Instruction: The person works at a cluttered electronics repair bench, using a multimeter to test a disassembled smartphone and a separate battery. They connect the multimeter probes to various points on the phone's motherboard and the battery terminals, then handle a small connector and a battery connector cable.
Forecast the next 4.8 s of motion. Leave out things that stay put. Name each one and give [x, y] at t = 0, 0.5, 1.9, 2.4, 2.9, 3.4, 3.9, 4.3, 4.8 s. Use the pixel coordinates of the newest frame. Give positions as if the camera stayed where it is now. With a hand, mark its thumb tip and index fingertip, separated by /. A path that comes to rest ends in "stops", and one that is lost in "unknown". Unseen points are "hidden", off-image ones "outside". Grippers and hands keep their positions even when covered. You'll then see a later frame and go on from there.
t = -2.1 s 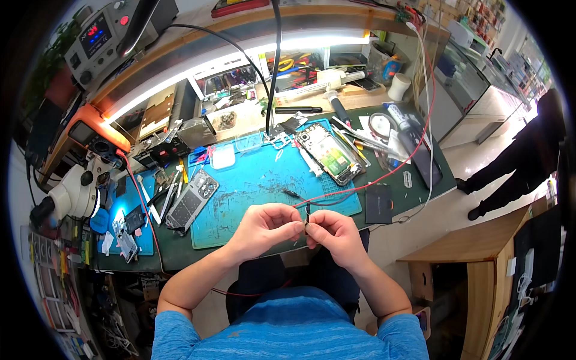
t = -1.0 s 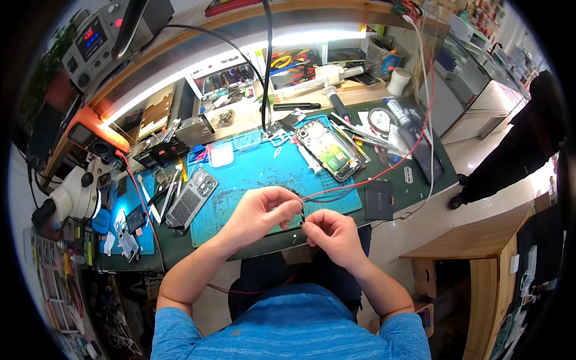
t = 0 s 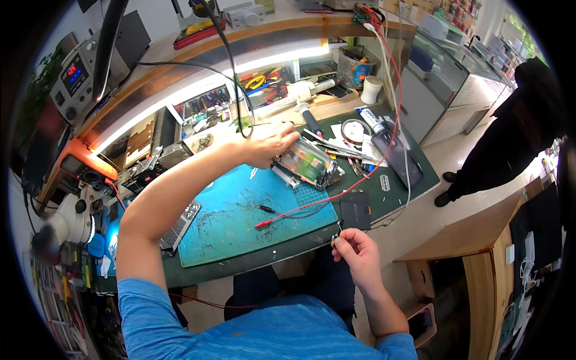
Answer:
opened smartphone with exposed motherboard: [301, 161] [231, 215] [212, 234] stops
small black battery connector cable: [338, 229] [305, 243] [220, 240] stops
left hand: [267, 156]/[296, 136] [213, 249]/[212, 200] [230, 276]/[211, 242] [231, 274]/[215, 243] [231, 273]/[216, 243] [229, 271]/[215, 244] [228, 271]/[214, 245] [226, 271]/[213, 246] [228, 274]/[219, 253]
right hand: [336, 240]/[333, 240] [308, 252]/[307, 245] [240, 257]/[230, 248] [242, 258]/[229, 250] stops

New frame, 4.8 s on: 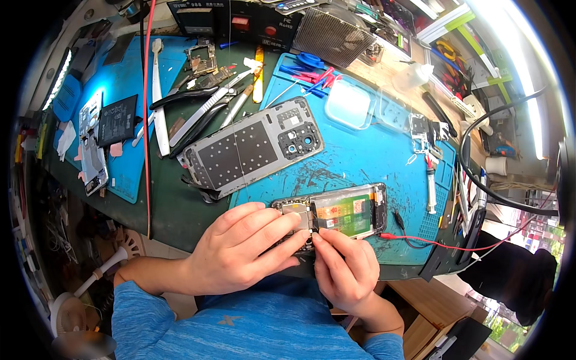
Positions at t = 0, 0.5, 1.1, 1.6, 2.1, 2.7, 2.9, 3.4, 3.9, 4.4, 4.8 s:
left hand: [290, 261]/[301, 235] [289, 259]/[302, 233] [288, 258]/[300, 223] [286, 255]/[303, 213] [287, 254]/[302, 213] [285, 251]/[300, 213] [286, 248]/[302, 211] [286, 249]/[302, 209] [286, 251]/[302, 212] [286, 258]/[302, 232] [285, 259]/[304, 237]
right hand: [321, 252]/[317, 234] [325, 244]/[329, 232] [351, 227]/[357, 200] [358, 226]/[367, 195] [363, 227]/[371, 202] [370, 223]/[374, 195] [367, 215]/[375, 188] [373, 190]/[373, 182] [369, 199]/[374, 185] [335, 250]/[323, 236] [330, 253]/[319, 237]

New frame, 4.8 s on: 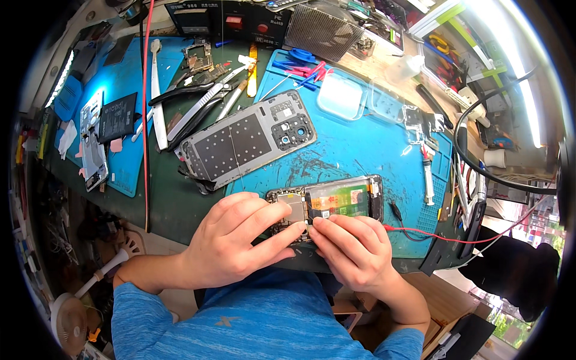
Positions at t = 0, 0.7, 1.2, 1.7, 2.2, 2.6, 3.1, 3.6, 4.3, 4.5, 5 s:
opened smartphone with exposed motherboard: [325, 207] [324, 209] [323, 209] [325, 210] [324, 210] [324, 211] [325, 205] [327, 204] [351, 217] stops
small black battery connector cable: [310, 210] [308, 210] [308, 210] [309, 210] [308, 211] [308, 211] [340, 217] stops
red alligator clip lead: [389, 228] [389, 228] [389, 228] [389, 228] [389, 228] [389, 228] [389, 228] [392, 226] [406, 219] [377, 221] [365, 226]
black alligator clip lead: hidden hidden hidden hidden hidden hidden [393, 208] [393, 205] [398, 208] [367, 210] [357, 217]
left hand: [282, 252]/[300, 228] [285, 251]/[297, 226] [285, 251]/[296, 228] [286, 251]/[295, 228] [287, 250]/[295, 227] [286, 250]/[295, 227] [277, 242]/[295, 219] [284, 232]/[303, 174] [309, 240]/[338, 180] [312, 237]/[331, 176] [317, 246]/[336, 181]
right hand: [327, 246]/[315, 229] [316, 250]/[313, 227] [317, 250]/[313, 228] [317, 248]/[312, 229] [323, 249]/[313, 229] [324, 247]/[318, 230] [398, 231]/[406, 219] [399, 219]/[402, 214] [398, 215]/[405, 207] [373, 214]/[376, 206] [361, 221]/[366, 214]

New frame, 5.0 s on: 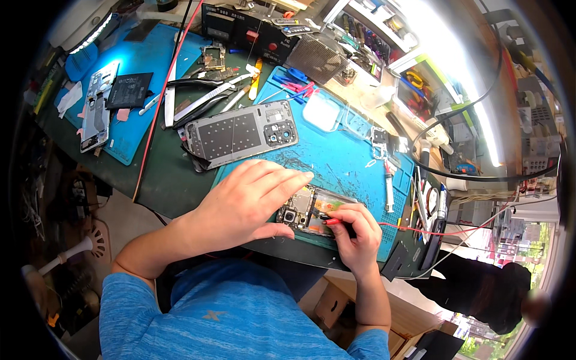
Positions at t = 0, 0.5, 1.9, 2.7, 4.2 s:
red alligator clip lead: [332, 221] [331, 221] [329, 207] [336, 218] [325, 215]

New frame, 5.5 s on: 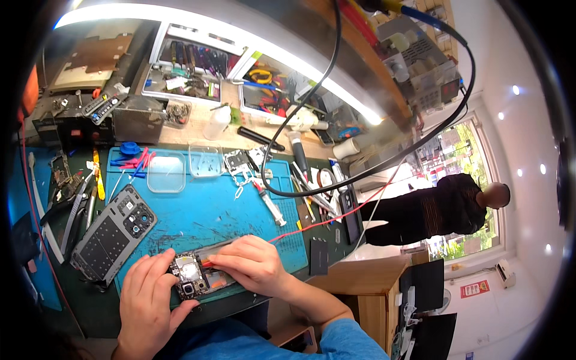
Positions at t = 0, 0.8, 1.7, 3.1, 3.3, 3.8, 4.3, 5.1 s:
opened smartphone with exposed motherboard: [207, 270] [218, 264] [208, 244] [221, 260] [216, 261] [213, 268] stops
red alligator clip lead: [207, 265] [208, 256] [208, 256] [212, 255] [209, 253] [204, 253] [207, 254] [214, 261]
left hand: [192, 306]/[172, 285] [200, 291]/[205, 245] [189, 263]/[193, 206] [210, 276]/[217, 220] [208, 278]/[214, 220] [210, 279]/[213, 227] [211, 286]/[208, 234] [157, 332]/[172, 333]
right hand: [220, 267]/[211, 258] [268, 295]/[268, 292] [249, 291]/[248, 287] [229, 256]/[226, 248] [221, 253]/[217, 245] [213, 254]/[209, 248] [232, 253]/[218, 243] [181, 327]/[177, 320]

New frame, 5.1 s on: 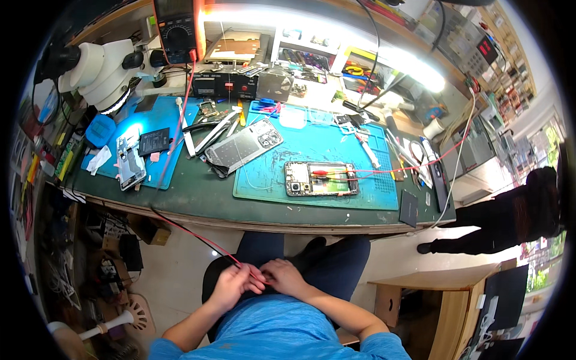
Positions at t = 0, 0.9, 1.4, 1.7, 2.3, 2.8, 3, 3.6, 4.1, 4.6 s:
red multimeter probe: [255, 275] [318, 240] [334, 212] [335, 215] [326, 221] [329, 226] [331, 225] [330, 225] [322, 224] [321, 226]
black multimeter probe: [245, 271] [263, 225] [264, 170] [262, 177] [265, 183] [271, 182] [279, 180] [279, 179] [267, 177] [267, 176]
left hand: [240, 263]/[254, 271] [266, 222]/[281, 213] [284, 176]/[293, 164] [286, 185]/[292, 173] [286, 191]/[296, 178] [291, 189]/[299, 176] [295, 190]/[302, 177] [292, 191]/[302, 177] [286, 188]/[295, 175] [285, 187]/[294, 175]
right hand: [264, 278]/[263, 270] [305, 254]/[312, 237] [318, 206]/[324, 189] [315, 205]/[323, 193] [312, 206]/[316, 197] [316, 205]/[317, 197] [318, 205]/[320, 198] [319, 206]/[320, 198] [308, 204]/[313, 194] [308, 203]/[314, 195]

